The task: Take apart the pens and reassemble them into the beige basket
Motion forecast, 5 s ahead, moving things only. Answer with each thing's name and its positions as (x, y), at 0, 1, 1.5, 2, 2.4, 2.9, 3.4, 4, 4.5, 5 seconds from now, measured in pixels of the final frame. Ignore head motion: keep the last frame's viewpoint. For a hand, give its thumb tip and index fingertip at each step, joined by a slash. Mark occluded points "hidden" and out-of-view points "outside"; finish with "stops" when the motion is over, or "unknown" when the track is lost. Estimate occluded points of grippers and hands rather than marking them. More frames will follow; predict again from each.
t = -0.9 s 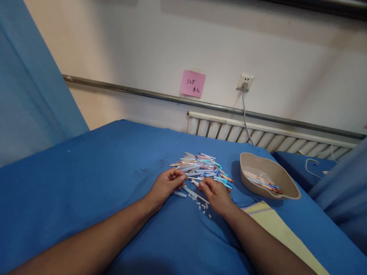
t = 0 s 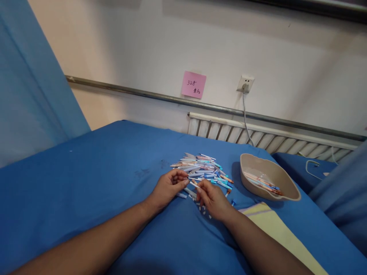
orange and white pen grip section: (196, 186) (197, 185) (197, 186) (197, 185) (198, 185) (198, 185) (196, 185) (199, 186) (200, 182) (209, 174)
translucent light blue pen barrel: (190, 192) (191, 196) (186, 184) (183, 175) (184, 175) (185, 180) (193, 195) (190, 180) (186, 178) (191, 176)
left hand: (190, 182)/(187, 177) (191, 200)/(194, 195) (188, 188)/(189, 186) (182, 177)/(185, 174) (182, 178)/(185, 175) (185, 183)/(189, 181) (195, 198)/(200, 195) (193, 184)/(195, 184) (189, 177)/(189, 175) (189, 180)/(190, 180)
right hand: (198, 190)/(198, 194) (203, 182)/(201, 187) (203, 183)/(201, 187) (202, 185)/(201, 189) (202, 186)/(201, 189) (203, 186)/(199, 187) (204, 185)/(196, 176) (207, 178)/(207, 176) (203, 186)/(200, 185) (215, 170)/(212, 175)

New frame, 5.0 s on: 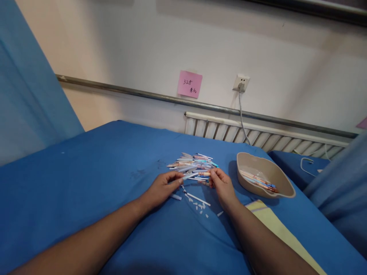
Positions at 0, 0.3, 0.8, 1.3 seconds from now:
orange and white pen grip section: (205, 174) (201, 179) (196, 184) (198, 185)
translucent light blue pen barrel: (187, 176) (183, 182) (183, 186) (180, 184)
left hand: (185, 181)/(186, 180) (185, 184)/(189, 182) (187, 188)/(190, 188) (188, 185)/(184, 184)
right hand: (211, 170)/(208, 175) (206, 175)/(204, 178) (199, 184)/(197, 183) (197, 186)/(195, 188)

